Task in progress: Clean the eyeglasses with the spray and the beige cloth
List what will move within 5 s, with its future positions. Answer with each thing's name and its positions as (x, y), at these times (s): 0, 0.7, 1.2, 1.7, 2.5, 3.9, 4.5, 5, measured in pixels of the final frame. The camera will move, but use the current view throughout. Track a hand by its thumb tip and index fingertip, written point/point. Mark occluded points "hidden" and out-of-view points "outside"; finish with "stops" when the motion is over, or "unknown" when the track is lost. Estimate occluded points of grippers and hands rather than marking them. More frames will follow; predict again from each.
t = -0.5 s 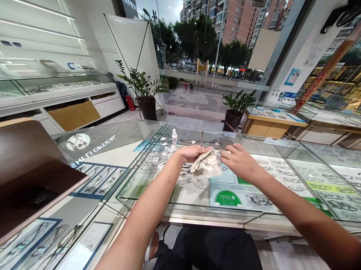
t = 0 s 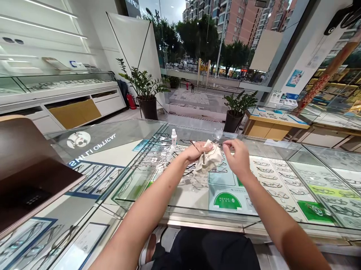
thin metal-framed eyeglasses: (216, 144) (218, 148) (220, 145) (218, 147) (215, 147) (213, 149) (217, 146) (227, 143)
beige cleaning cloth: (209, 158) (209, 165) (207, 166) (214, 163) (208, 164) (205, 167) (203, 160) (208, 151)
left hand: (215, 148)/(213, 152) (221, 154)/(217, 159) (221, 152)/(215, 158) (223, 155)/(216, 159) (217, 151)/(212, 157) (217, 159)/(210, 160) (210, 144)/(209, 149) (208, 136)/(209, 140)
right hand: (225, 146)/(222, 146) (219, 149)/(219, 152) (222, 148)/(221, 150) (219, 149)/(218, 151) (219, 149)/(215, 146) (217, 153)/(212, 152) (224, 148)/(220, 149) (233, 143)/(232, 143)

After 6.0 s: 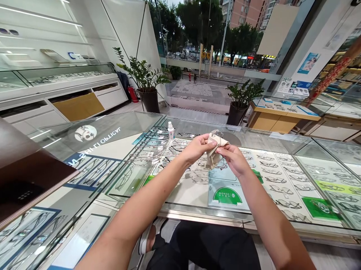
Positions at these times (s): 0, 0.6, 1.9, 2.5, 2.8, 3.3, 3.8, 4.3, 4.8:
thin metal-framed eyeglasses: (217, 144) (226, 137) (226, 139) (226, 141) (227, 142) (226, 139) stops
beige cleaning cloth: (214, 149) (210, 146) (220, 156) (220, 159) (217, 159) stops
left hand: (219, 144)/(220, 141) (212, 133)/(212, 139) (229, 154)/(226, 150) (228, 155)/(227, 154) (229, 150)/(223, 152) (222, 144)/(221, 149) (225, 145)/(224, 151) (227, 153)/(225, 152) (225, 149)/(224, 150)
right hand: (217, 149)/(216, 150) (231, 142)/(231, 146) (227, 140)/(226, 143) (228, 140)/(230, 143) (225, 141)/(227, 144) (226, 142)/(224, 144) (225, 141)/(224, 145) (226, 141)/(223, 143) (225, 142)/(222, 143)

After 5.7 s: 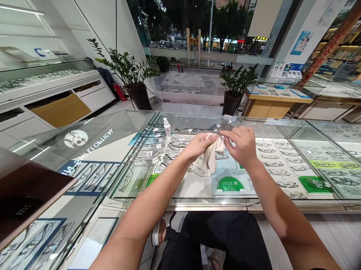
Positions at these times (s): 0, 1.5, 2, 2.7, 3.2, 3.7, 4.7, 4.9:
thin metal-framed eyeglasses: (219, 129) (213, 136) (215, 142) (214, 144) (215, 141) (214, 142) (239, 125) (245, 121)
beige cleaning cloth: (210, 154) (206, 144) (209, 148) (209, 152) (210, 149) (211, 151) (218, 157) (226, 167)
left hand: (220, 136)/(216, 145) (211, 129)/(213, 133) (217, 137)/(216, 137) (218, 134)/(217, 139) (220, 139)/(215, 140) (218, 141)/(215, 139) (221, 133)/(221, 138) (235, 150)/(235, 149)
right hand: (226, 136)/(221, 134) (217, 141)/(219, 143) (219, 143)/(219, 145) (217, 146)/(217, 147) (216, 146)/(215, 148) (218, 144)/(216, 145) (243, 122)/(240, 126) (248, 119)/(245, 123)

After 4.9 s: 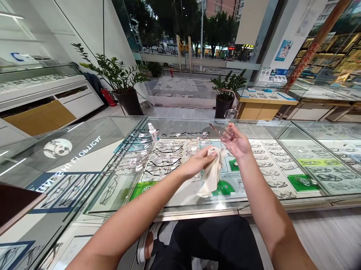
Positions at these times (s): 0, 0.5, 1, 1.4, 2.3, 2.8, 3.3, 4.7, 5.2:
thin metal-framed eyeglasses: (228, 124) (228, 123) (219, 135) (208, 135) (209, 121) (204, 70) (203, 68) (213, 87) (216, 87)
beige cleaning cloth: (211, 172) (218, 182) stops
left hand: (219, 154)/(221, 153) (215, 155)/(215, 147) (210, 147)/(210, 144) (201, 138)/(198, 140) (185, 116)/(184, 122) (166, 59)/(170, 86) (151, 59)/(167, 83) (185, 102)/(185, 106) (189, 104)/(188, 106)
right hand: (231, 122)/(229, 127) (231, 125)/(231, 126) (222, 129)/(222, 129) (219, 130)/(214, 128) (230, 109)/(224, 119) (238, 90)/(242, 80) (246, 75)/(248, 72) (242, 79)/(243, 79) (241, 78)/(243, 80)

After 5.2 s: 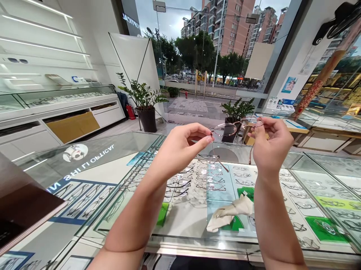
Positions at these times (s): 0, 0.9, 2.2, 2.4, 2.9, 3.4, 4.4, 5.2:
thin metal-framed eyeglasses: (236, 127) (225, 118) (228, 118) (228, 119) (227, 117) (227, 118) (227, 117) (223, 135)
left hand: (216, 140)/(213, 140) (196, 118)/(198, 117) (197, 119)/(202, 116) (199, 118)/(201, 115) (197, 118)/(201, 115) (199, 117)/(200, 113) (197, 118)/(201, 114) (200, 132)/(203, 130)
right hand: (257, 121)/(259, 121) (253, 123)/(252, 121) (255, 123)/(252, 119) (256, 123)/(252, 119) (256, 122)/(251, 119) (256, 122)/(252, 119) (256, 122)/(252, 119) (247, 131)/(242, 133)

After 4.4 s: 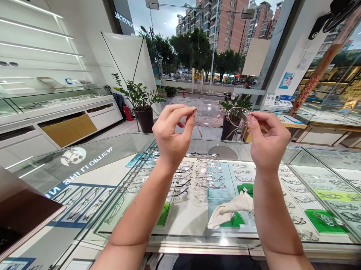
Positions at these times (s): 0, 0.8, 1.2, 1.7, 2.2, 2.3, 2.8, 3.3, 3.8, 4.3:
thin metal-framed eyeglasses: (223, 115) (220, 133) (230, 177) (223, 245) outside outside outside outside outside outside
left hand: (193, 116)/(197, 112) (197, 130)/(200, 129) (206, 175)/(207, 174) (203, 234)/(205, 230) outside/(206, 268) outside (190, 264)/(189, 254) outside/(182, 250) (181, 261)/(174, 258) outside/(185, 261)
right hand: (252, 118)/(248, 116) (244, 128)/(239, 130) (261, 172)/(257, 169) (246, 256)/(240, 244) outside outside outside outside outside outside

